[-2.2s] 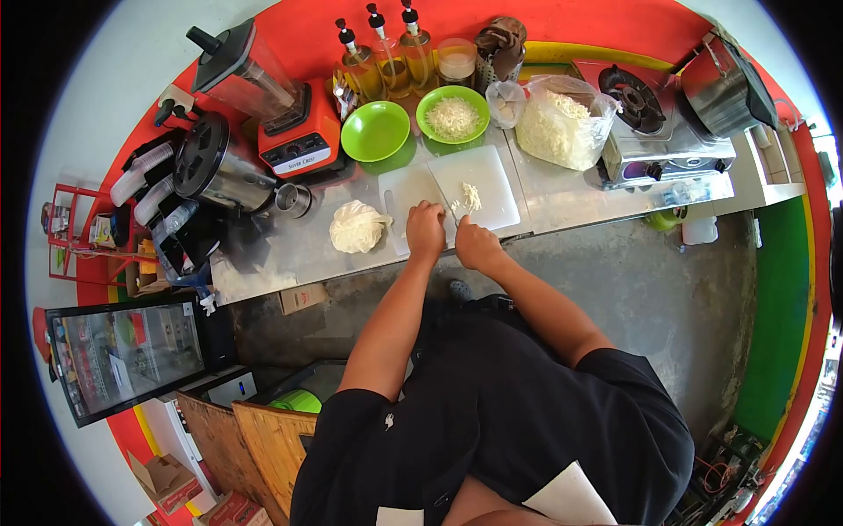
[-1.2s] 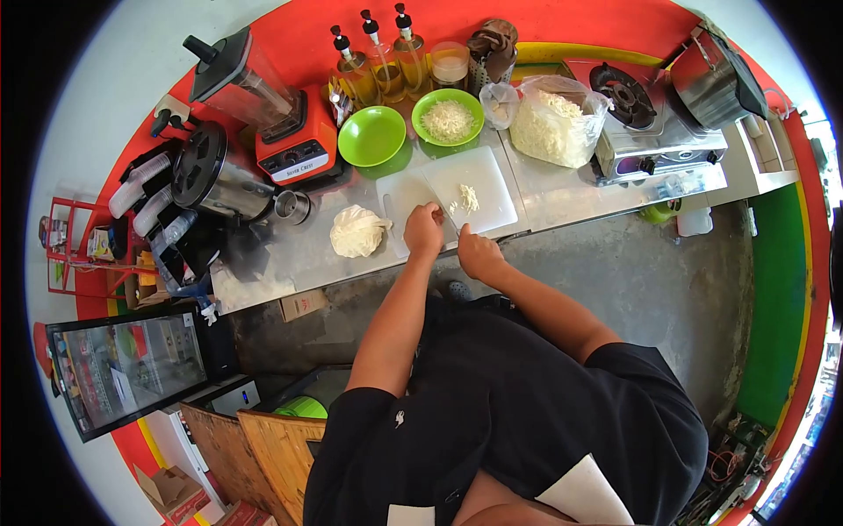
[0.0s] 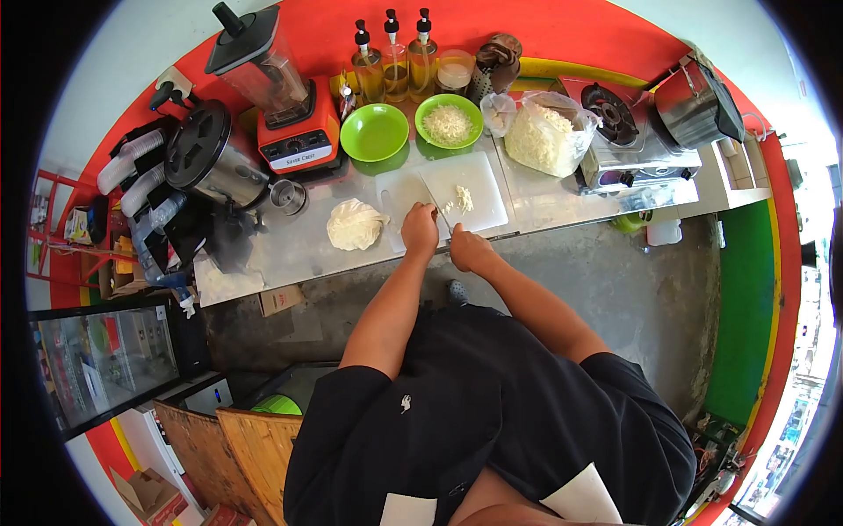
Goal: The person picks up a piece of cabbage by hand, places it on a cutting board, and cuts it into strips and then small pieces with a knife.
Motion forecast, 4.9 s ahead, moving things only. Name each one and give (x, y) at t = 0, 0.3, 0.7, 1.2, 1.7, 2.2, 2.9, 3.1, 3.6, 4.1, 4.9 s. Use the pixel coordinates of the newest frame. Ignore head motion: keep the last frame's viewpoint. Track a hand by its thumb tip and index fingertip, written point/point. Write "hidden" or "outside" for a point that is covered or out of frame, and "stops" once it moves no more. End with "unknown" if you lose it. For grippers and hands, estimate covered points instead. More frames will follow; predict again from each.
kitchen knife: (437, 208) (435, 203) (433, 202) (431, 202) (430, 206) (430, 207) (426, 204) (426, 211) (426, 212) (423, 210) (420, 208)

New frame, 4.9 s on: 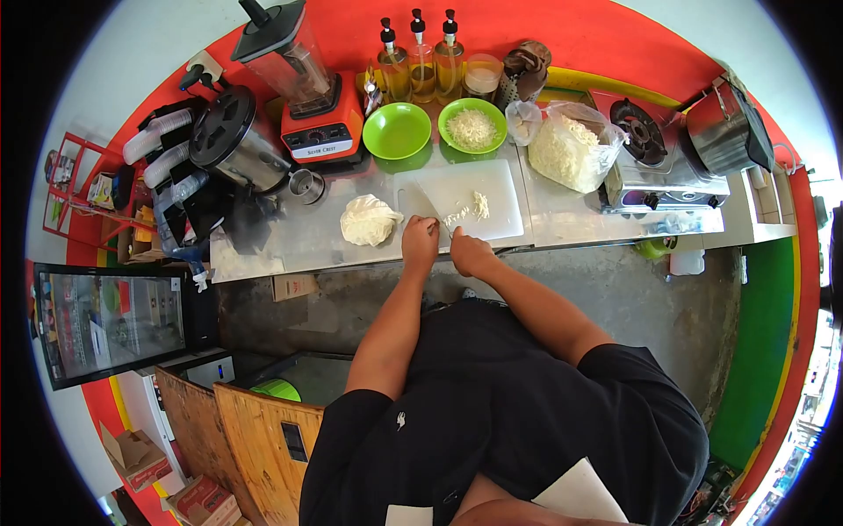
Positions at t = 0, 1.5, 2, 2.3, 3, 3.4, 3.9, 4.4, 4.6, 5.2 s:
kitchen knife: (435, 210) (432, 211) (432, 211) (432, 214) (431, 217) (434, 209) (483, 206) (458, 212) stops
bunch of cabbage strips: (439, 222) (438, 223) (438, 223) (437, 225) (435, 225) (435, 228) hidden hidden hidden (456, 220)
left hand: (436, 226)/(436, 223) (436, 226)/(435, 223) (434, 226)/(434, 223) (434, 226)/(434, 224) (432, 228)/(433, 228) (432, 230)/(433, 228) (447, 223)/(449, 221) (455, 221)/(455, 217) (454, 223)/(455, 219) (451, 227)/(455, 220)
right hand: (463, 260)/(464, 243) (461, 258)/(461, 242) (457, 261)/(458, 241) (457, 263)/(459, 241) (455, 262)/(457, 244) (453, 256)/(458, 245) (490, 249)/(500, 244) (472, 244)/(485, 249) stops

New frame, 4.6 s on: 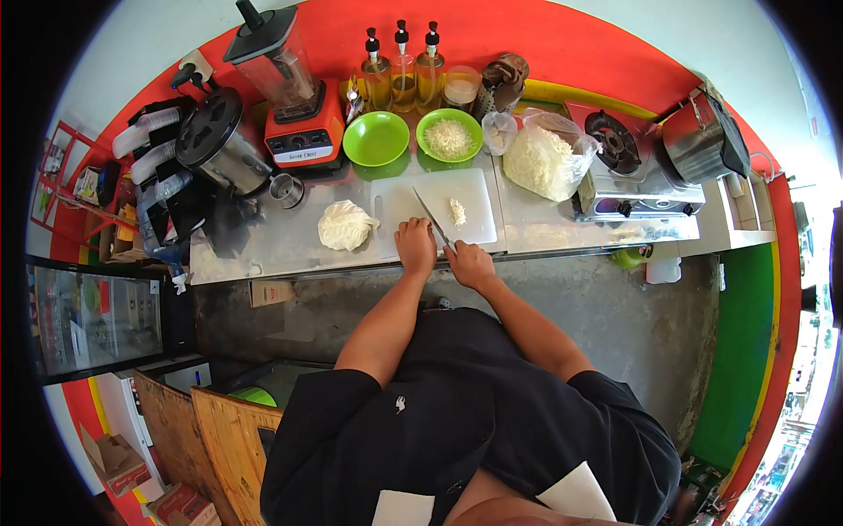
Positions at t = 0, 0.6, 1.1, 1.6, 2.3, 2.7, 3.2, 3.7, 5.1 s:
right hand: (446, 249)/(458, 255) (443, 255)/(456, 257) (443, 253)/(456, 254) (438, 255)/(451, 257) (437, 251)/(450, 250) (436, 251)/(448, 252) (437, 255)/(449, 255) (435, 250)/(448, 249) (448, 267)/(450, 257)

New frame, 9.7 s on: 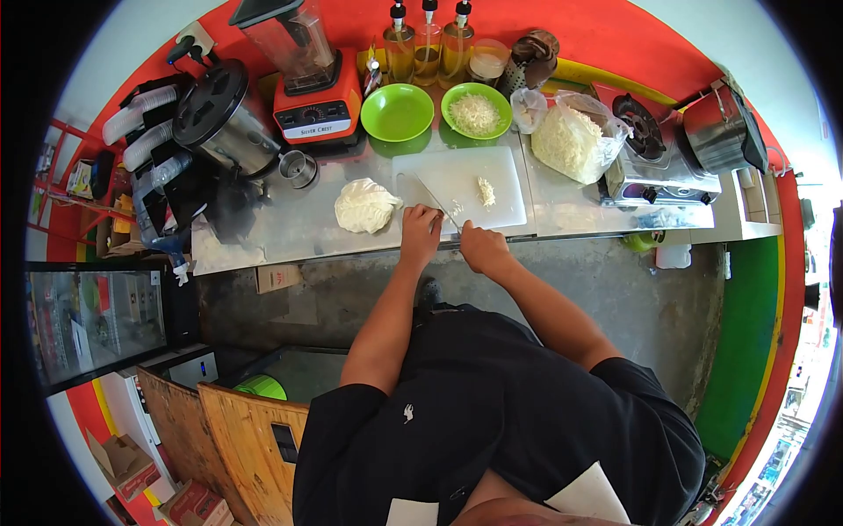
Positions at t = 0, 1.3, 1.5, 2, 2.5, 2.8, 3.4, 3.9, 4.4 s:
right hand: (472, 248)/(473, 238) (464, 247)/(467, 238) (464, 246)/(468, 236) (462, 247)/(466, 239) (459, 249)/(464, 241) (458, 245)/(463, 238) (460, 255)/(463, 247) (454, 244)/(461, 237) (450, 242)/(460, 235)

